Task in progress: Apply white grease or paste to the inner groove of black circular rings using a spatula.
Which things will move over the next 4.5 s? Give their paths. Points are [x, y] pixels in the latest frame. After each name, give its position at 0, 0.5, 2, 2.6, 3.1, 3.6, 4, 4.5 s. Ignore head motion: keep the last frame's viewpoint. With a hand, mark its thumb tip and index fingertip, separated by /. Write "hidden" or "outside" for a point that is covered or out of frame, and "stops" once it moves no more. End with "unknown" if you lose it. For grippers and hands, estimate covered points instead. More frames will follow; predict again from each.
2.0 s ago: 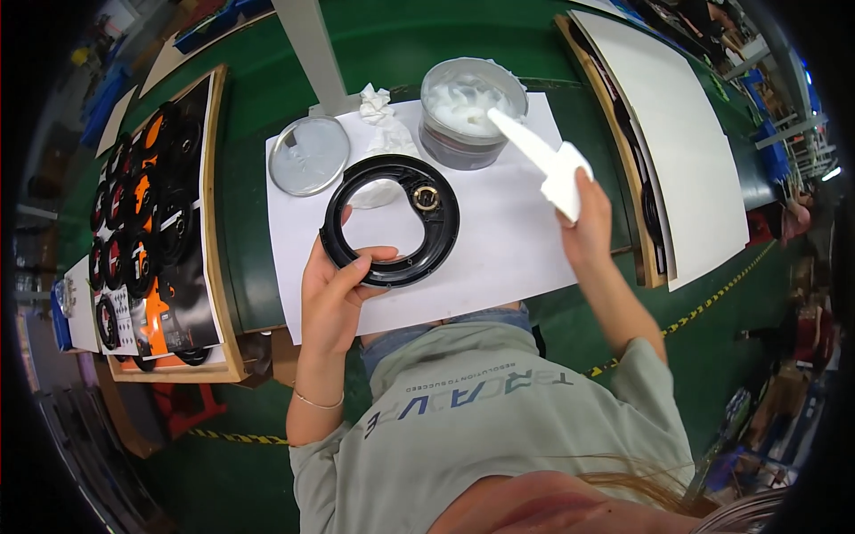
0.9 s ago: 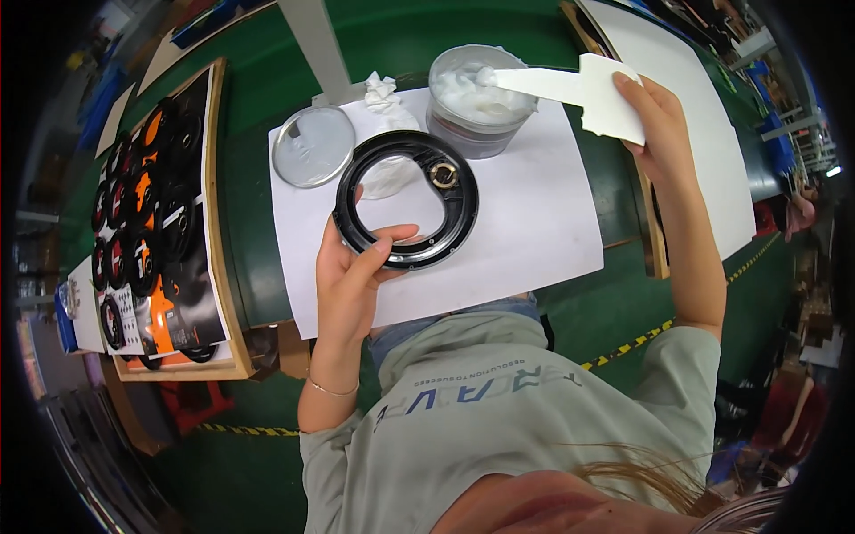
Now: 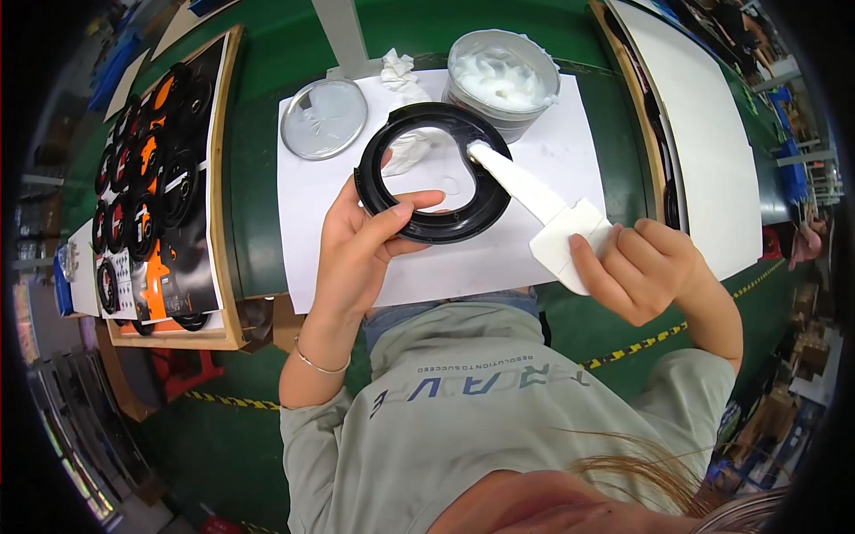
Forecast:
black plastic ring: [434, 174] [423, 171] [395, 167] [394, 170] [395, 169] [387, 170] [374, 173] [394, 173]
white plastic spatula: [548, 214] [558, 208] [592, 173] [568, 183] [555, 182] [584, 166] [568, 145] [591, 184]
left hand: [405, 203]/[394, 156] [404, 207]/[383, 155] [378, 213]/[350, 163] [385, 226]/[345, 166] [390, 229]/[345, 162] [381, 229]/[339, 165] [365, 224]/[326, 170] [381, 227]/[350, 173]
right hand: [599, 250]/[588, 236] [613, 249]/[606, 229] [631, 223]/[616, 199] [610, 203]/[616, 196] [602, 201]/[603, 191] [627, 192]/[625, 177] [603, 193]/[593, 168] [637, 213]/[639, 199]

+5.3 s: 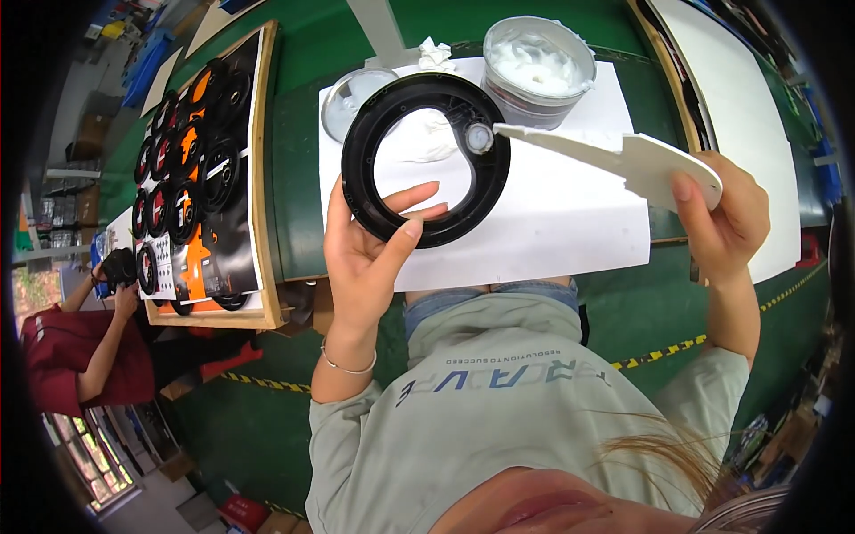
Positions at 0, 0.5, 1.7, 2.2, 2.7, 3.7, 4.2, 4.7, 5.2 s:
black plastic ring: [426, 160] [424, 162] [417, 159] [411, 172] [385, 182] [392, 185] [403, 191] [414, 199] [418, 186]
white plastic spatula: [623, 159] [599, 162] [579, 157] [650, 108] [641, 81] [629, 85] [655, 119] [619, 143] [653, 149]
left hand: [417, 216]/[371, 154] [414, 222]/[371, 156] [413, 216]/[366, 154] [413, 221]/[371, 161] [384, 220]/[357, 175] [385, 223]/[362, 180] [396, 233]/[371, 187] [394, 242]/[371, 196] [407, 228]/[385, 185]
right hand: [665, 177]/[670, 162] [644, 182]/[645, 165] [623, 151]/[613, 147] [688, 129]/[682, 117] [681, 116]/[675, 106] [667, 111]/[669, 104] [681, 138]/[678, 127] [644, 177]/[636, 158] [667, 194]/[666, 175]

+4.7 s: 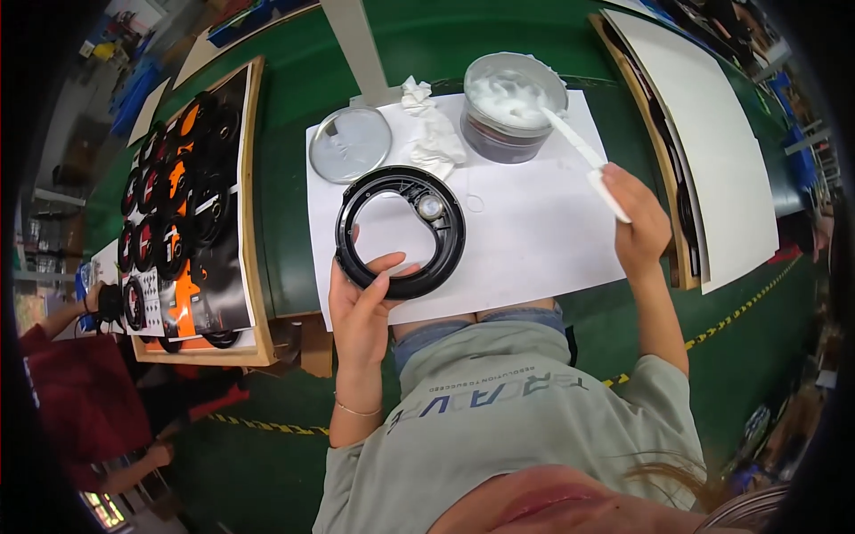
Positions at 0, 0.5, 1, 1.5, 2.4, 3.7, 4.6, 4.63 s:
black plastic ring: [399, 232] [402, 219] [403, 227] [413, 231] [362, 299] [376, 268] [404, 219] [407, 221]
white plastic spatula: [590, 163] [623, 165] [602, 106] [610, 117] [621, 164] [635, 195] [659, 157] [655, 151]
left hand: [383, 274]/[357, 231] [394, 260]/[370, 220] [394, 262]/[373, 221] [405, 268]/[390, 229] [343, 339]/[331, 305] [350, 311]/[343, 274] [397, 279]/[371, 249] [399, 279]/[373, 251]
right hand: [616, 192]/[607, 175] [639, 205]/[637, 188] [631, 138]/[626, 131] [640, 159]/[644, 129] [655, 186]/[653, 166] [662, 213]/[666, 192] [666, 199]/[663, 178] [668, 188]/[664, 163]

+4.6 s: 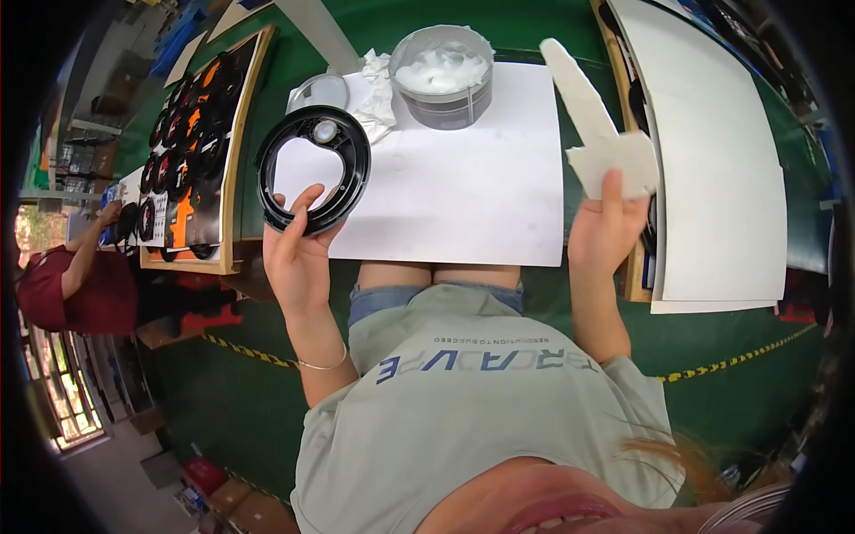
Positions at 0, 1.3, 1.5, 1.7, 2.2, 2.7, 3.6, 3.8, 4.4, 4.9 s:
black plastic ring: [314, 171] [313, 137] [311, 133] [309, 131] [313, 133] [316, 134] [306, 135] [303, 134] [304, 136] [300, 151]
white plastic spatula: [598, 131] [491, 149] [449, 129] [449, 122] [407, 132] [453, 125] [366, 163] [368, 157] [477, 103] [437, 41]
left hand: [296, 215]/[285, 191] [293, 176]/[287, 147] [292, 172]/[286, 143] [290, 173]/[285, 141] [292, 172]/[289, 137] [294, 174]/[291, 140] [291, 176]/[283, 138] [290, 175]/[282, 139] [296, 177]/[282, 143] [287, 191]/[278, 157]
right hand: [609, 175]/[613, 148] [532, 149]/[551, 128] [484, 131]/[506, 112] [482, 120]/[502, 101] [449, 145]/[436, 130] [485, 153]/[489, 136] [389, 198]/[377, 186] [397, 184]/[384, 172] [508, 127]/[530, 106] [451, 17]/outside

